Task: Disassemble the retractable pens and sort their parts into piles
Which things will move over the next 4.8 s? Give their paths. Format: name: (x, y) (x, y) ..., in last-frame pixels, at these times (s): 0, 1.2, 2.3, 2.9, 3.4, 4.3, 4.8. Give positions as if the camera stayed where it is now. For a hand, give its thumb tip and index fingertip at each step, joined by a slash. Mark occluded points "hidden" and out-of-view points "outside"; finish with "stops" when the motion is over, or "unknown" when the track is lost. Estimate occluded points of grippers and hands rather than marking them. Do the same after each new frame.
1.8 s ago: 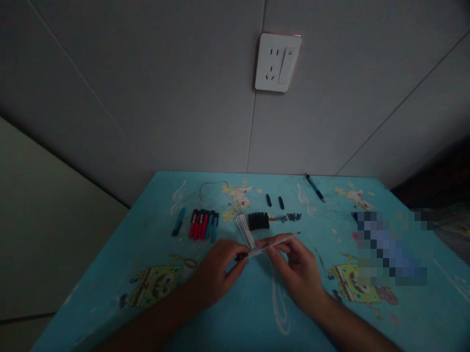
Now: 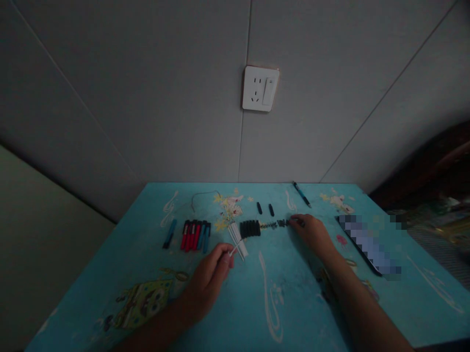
white pen barrel: (228, 254) (230, 253) (239, 262) (238, 262) (239, 261) (237, 259) (232, 254)
small pen spring: hidden (287, 224) (253, 250) (251, 251) (251, 250) (250, 251) (244, 246)
left hand: (229, 256)/(235, 259) (233, 253)/(232, 267) (239, 265)/(244, 273) (239, 263)/(242, 271) (239, 264)/(242, 276) (236, 261)/(237, 274) (232, 256)/(236, 266)
right hand: (294, 221)/(292, 217) (290, 226)/(291, 226) (258, 249)/(256, 245) (256, 250)/(255, 246) (257, 250)/(255, 246) (264, 238)/(262, 231) (269, 234)/(266, 228)

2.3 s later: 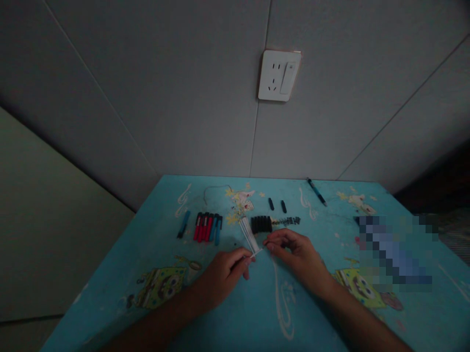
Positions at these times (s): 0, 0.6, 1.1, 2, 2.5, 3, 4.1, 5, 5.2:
white pen barrel: (250, 257) (249, 257) (251, 256) (249, 254) (243, 249) (240, 245) (242, 250) (242, 259) (244, 263)
small pen spring: (264, 246) (263, 247) (262, 247) (261, 247) (255, 242) (252, 238) hidden hidden hidden
black pen grip: (269, 224) (269, 224) (269, 224) (269, 224) (272, 221) (268, 233) (263, 240) (254, 256) (253, 262)
left hand: (250, 260)/(255, 269) (250, 258)/(253, 267) (251, 259)/(253, 271) (247, 256)/(248, 268) (243, 251)/(246, 261) (240, 247)/(244, 252) (243, 252)/(247, 256) (247, 265)/(249, 260) (249, 268)/(248, 264)
right hand: (270, 246)/(268, 242) (268, 247)/(266, 243) (269, 247)/(267, 242) (275, 235)/(273, 228) (281, 232)/(278, 226) (280, 238)/(273, 230) (278, 241)/(270, 234) (265, 261)/(259, 256) (264, 261)/(263, 264)

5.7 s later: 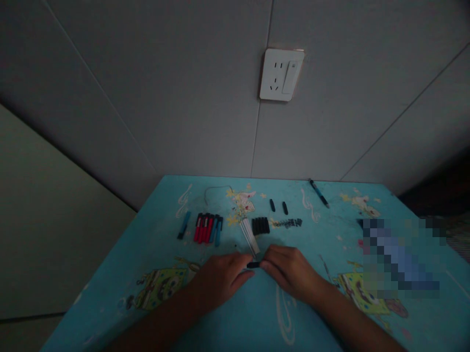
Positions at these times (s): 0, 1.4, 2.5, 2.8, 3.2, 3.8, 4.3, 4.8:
white pen barrel: (245, 266) (246, 266) (241, 247) (242, 248) (242, 247) (244, 250) (243, 253) (246, 255)
black pen grip: (253, 265) (254, 265) (251, 244) (252, 245) (252, 244) (254, 248) (253, 251) (255, 255)
small metal pen tip: hidden hidden (285, 224) (285, 224) (270, 239) (266, 242) (263, 251) (264, 251)
left hand: (251, 274)/(252, 264) (250, 271)/(253, 262) (241, 252)/(247, 243) (241, 253)/(248, 245) (242, 251)/(249, 243) (244, 256)/(252, 246) (242, 257)/(250, 251) (243, 258)/(252, 252)
right hand: (263, 266)/(264, 269) (260, 271)/(257, 270) (292, 228)/(289, 227) (291, 229)/(288, 226) (274, 239)/(274, 239) (269, 244)/(268, 241) (264, 252)/(263, 252) (264, 254)/(267, 263)

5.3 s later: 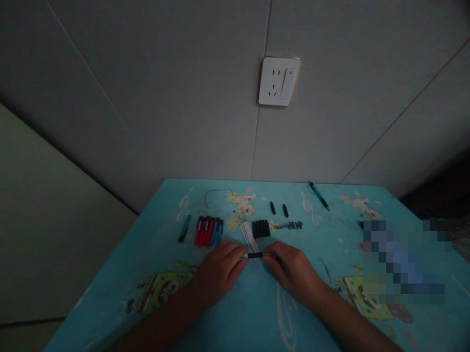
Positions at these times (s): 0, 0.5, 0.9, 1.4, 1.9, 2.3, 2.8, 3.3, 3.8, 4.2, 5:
white pen barrel: (245, 256) (248, 257) (241, 256) (273, 268) (283, 273) (263, 258) (247, 254) (337, 187) (316, 193) (317, 192) (321, 196)
black pen grip: (255, 255) (260, 255) (262, 257) (292, 280) (280, 296) (261, 275) (251, 273) (343, 203) (323, 200) (326, 199) (327, 204)
left hand: (245, 262)/(250, 254) (245, 253)/(249, 245) (229, 236)/(224, 220) (252, 235)/(252, 224) (273, 226)/(267, 205) (266, 228)/(265, 217) (246, 227)/(242, 212) (259, 240)/(264, 242) (276, 272)/(278, 271) (277, 275)/(274, 277) (276, 275)/(274, 275)
right hand: (266, 258)/(264, 259) (269, 252)/(272, 264) (269, 246)/(265, 244) (286, 251)/(275, 264) (266, 277)/(255, 298) (258, 268)/(249, 274) (256, 275)/(249, 279) (341, 210)/(336, 210) (323, 204)/(327, 206) (329, 204)/(330, 205) (328, 206)/(333, 207)

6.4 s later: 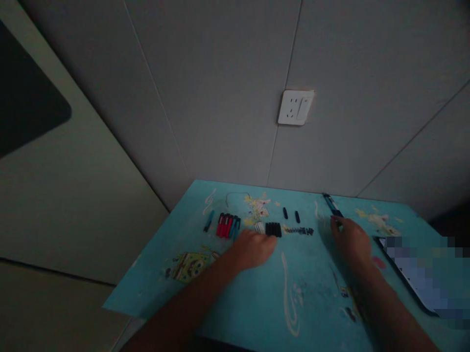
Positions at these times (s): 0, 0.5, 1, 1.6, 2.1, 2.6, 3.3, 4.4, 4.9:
blue pen barrel: (237, 229) hidden hidden (243, 219) (255, 220) (270, 229) (273, 231) (273, 244) (270, 239)
white ink refill: hidden hidden hidden (261, 242) (284, 229) (304, 231) (308, 229) (300, 235) (304, 238)
left hand: (269, 244)/(267, 246) (243, 225)/(241, 223) (245, 227)/(245, 226) (248, 221)/(249, 213) (244, 216)/(243, 212) (258, 228)/(257, 225) (260, 230)/(259, 227) (273, 251)/(273, 246) (272, 246)/(270, 242)
right hand: (333, 221)/(333, 218) (265, 251)/(262, 247) (266, 252)/(267, 255) (274, 248)/(273, 251) (288, 237)/(283, 236) (299, 232)/(301, 234) (303, 232)/(306, 232) (291, 240)/(291, 238) (297, 238)/(296, 243)

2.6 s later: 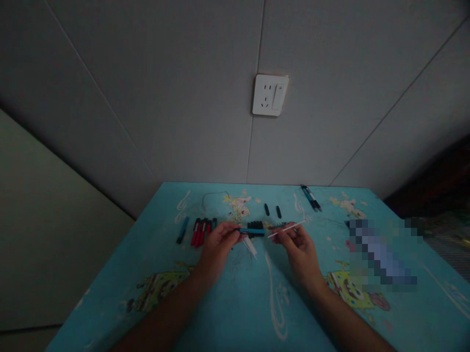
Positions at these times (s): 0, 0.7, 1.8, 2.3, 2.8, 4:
blue pen barrel: (252, 232) (255, 233) (255, 248) (252, 243) (245, 242) (270, 249)
white ink refill: (286, 229) (290, 227) (283, 234) (287, 236) (267, 242) (277, 246)
left hand: (239, 232)/(237, 228) (242, 234)/(240, 230) (256, 255)/(256, 249) (255, 250)/(253, 245) (244, 243)/(244, 235) (230, 212)/(232, 213)
right hand: (282, 231)/(284, 232) (286, 231)/(288, 230) (274, 241)/(274, 238) (280, 238)/(279, 242) (265, 244)/(259, 242) (273, 247)/(265, 240)

